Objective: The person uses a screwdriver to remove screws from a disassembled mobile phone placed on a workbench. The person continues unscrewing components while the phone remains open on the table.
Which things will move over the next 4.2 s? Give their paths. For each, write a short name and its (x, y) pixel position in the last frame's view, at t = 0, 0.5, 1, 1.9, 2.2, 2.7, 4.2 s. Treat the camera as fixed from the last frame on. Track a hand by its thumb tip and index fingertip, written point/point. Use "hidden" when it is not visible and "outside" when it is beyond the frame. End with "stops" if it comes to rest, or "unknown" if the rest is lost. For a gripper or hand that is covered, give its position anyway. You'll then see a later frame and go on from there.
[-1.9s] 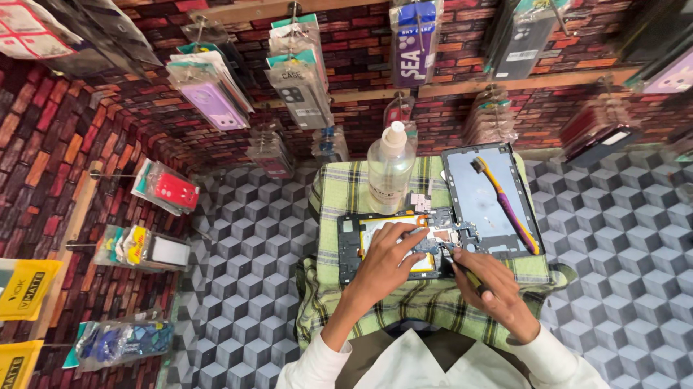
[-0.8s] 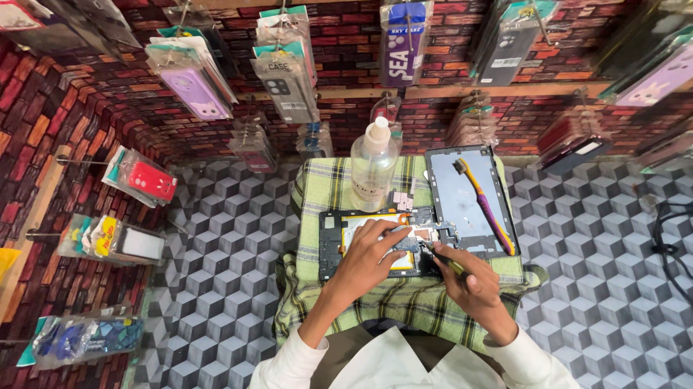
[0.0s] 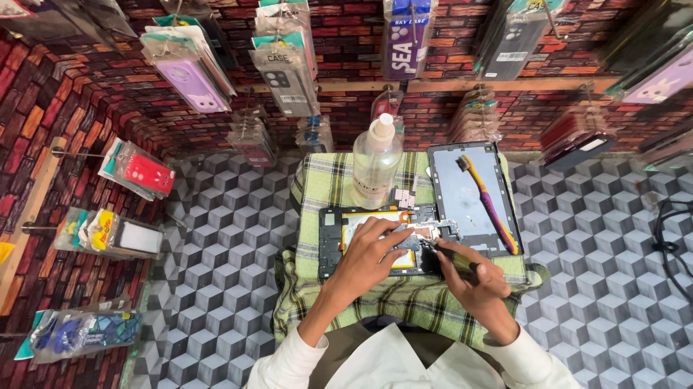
left hand: (403, 254)/(410, 229) (407, 252)/(408, 231) (406, 253)/(406, 230) (406, 252)/(406, 230) (406, 252)/(406, 229) (406, 252)/(407, 231) (406, 251)/(407, 214)

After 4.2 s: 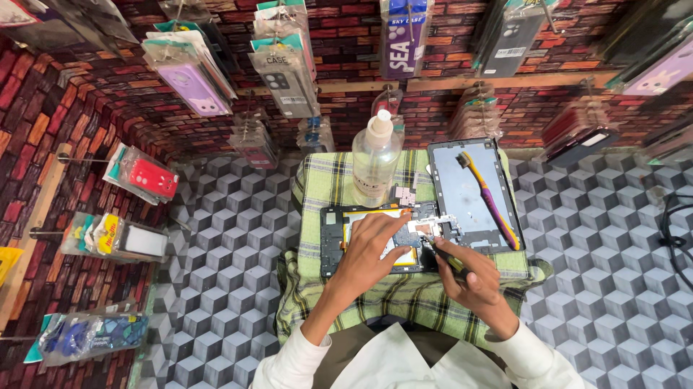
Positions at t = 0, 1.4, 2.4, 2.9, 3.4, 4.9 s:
yellow-green and black screwdriver: (450, 260) (448, 264) (447, 255) (448, 253) (449, 251) (470, 234)
right hand: (437, 255)/(479, 271) (433, 258)/(466, 277) (436, 252)/(472, 257) (434, 252)/(469, 259) (433, 250)/(470, 259) (466, 237)/(510, 234)

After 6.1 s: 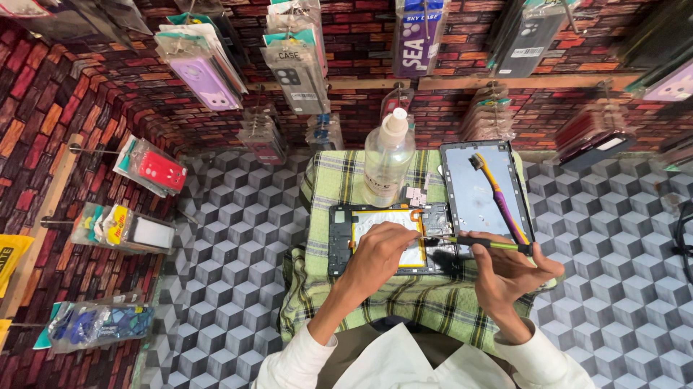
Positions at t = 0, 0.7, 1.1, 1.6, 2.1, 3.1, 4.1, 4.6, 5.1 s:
yellow-green and black screwdriver: (484, 243) (482, 244) (482, 242) (480, 241) (475, 245) (476, 242) (473, 249) (460, 258) (458, 259)
left hand: (407, 244)/(415, 234) (402, 245)/(416, 233) (404, 244)/(414, 233) (405, 242)/(414, 231) (413, 237)/(415, 224) (420, 252)/(414, 227) (421, 256)/(416, 228) (421, 254)/(417, 229) (420, 255)/(418, 219)
right hand: (478, 246)/(526, 248) (474, 245)/(521, 245) (472, 244)/(521, 245) (470, 244)/(516, 244) (464, 248)/(511, 246) (465, 246)/(510, 244) (461, 250)/(502, 254) (446, 257)/(487, 267) (446, 255)/(488, 267)

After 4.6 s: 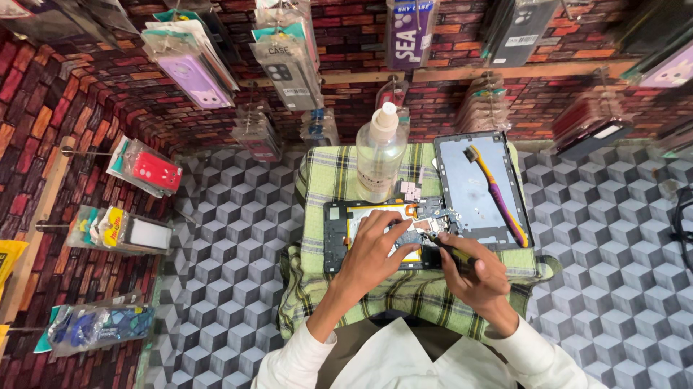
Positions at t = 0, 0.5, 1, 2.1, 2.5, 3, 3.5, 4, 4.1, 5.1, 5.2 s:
yellow-green and black screwdriver: (455, 251) (453, 252) (452, 253) (455, 245) (454, 246) (454, 247) (461, 247) (462, 244) (462, 243) (473, 238) (474, 240)
right hand: (441, 250)/(482, 259) (441, 248)/(482, 260) (438, 249)/(482, 264) (443, 245)/(481, 250) (442, 245)/(482, 252) (442, 246)/(480, 254) (447, 247)/(488, 254) (451, 246)/(494, 247) (451, 244)/(492, 245) (461, 244)/(504, 240) (461, 245)/(506, 241)

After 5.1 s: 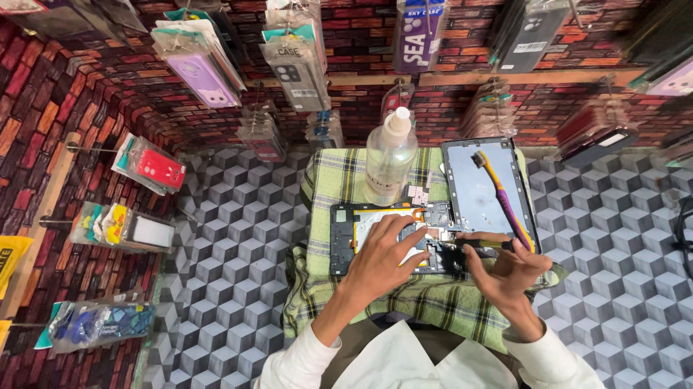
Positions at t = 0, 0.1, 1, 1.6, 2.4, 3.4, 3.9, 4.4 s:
yellow-green and black screwdriver: (480, 243) (480, 245) (494, 241) (492, 243) (492, 243) (490, 238) (487, 248) (476, 259)
right hand: (467, 249)/(511, 245) (467, 250)/(513, 246) (480, 244)/(532, 235) (477, 247)/(526, 239) (475, 246)/(525, 239) (472, 246)/(526, 229) (466, 253)/(522, 246) (463, 252)/(509, 267)

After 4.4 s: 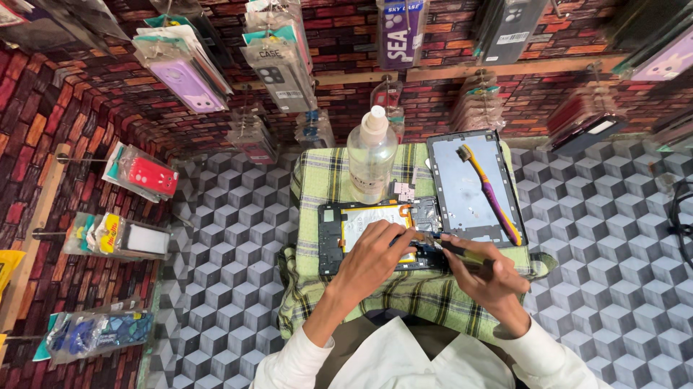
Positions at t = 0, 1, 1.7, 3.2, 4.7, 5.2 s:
yellow-green and black screwdriver: (462, 254) (456, 253) (483, 241) (478, 238) (434, 294) (463, 243)
left hand: (412, 251)/(411, 231) (409, 255)/(412, 229) (397, 254)/(414, 237) (397, 248)/(412, 228) (412, 265)/(412, 235) (412, 262)/(411, 224)
right hand: (450, 248)/(493, 262) (445, 251)/(458, 237) (461, 245)/(515, 242) (459, 242)/(509, 233) (444, 320)/(430, 270) (445, 251)/(488, 243)

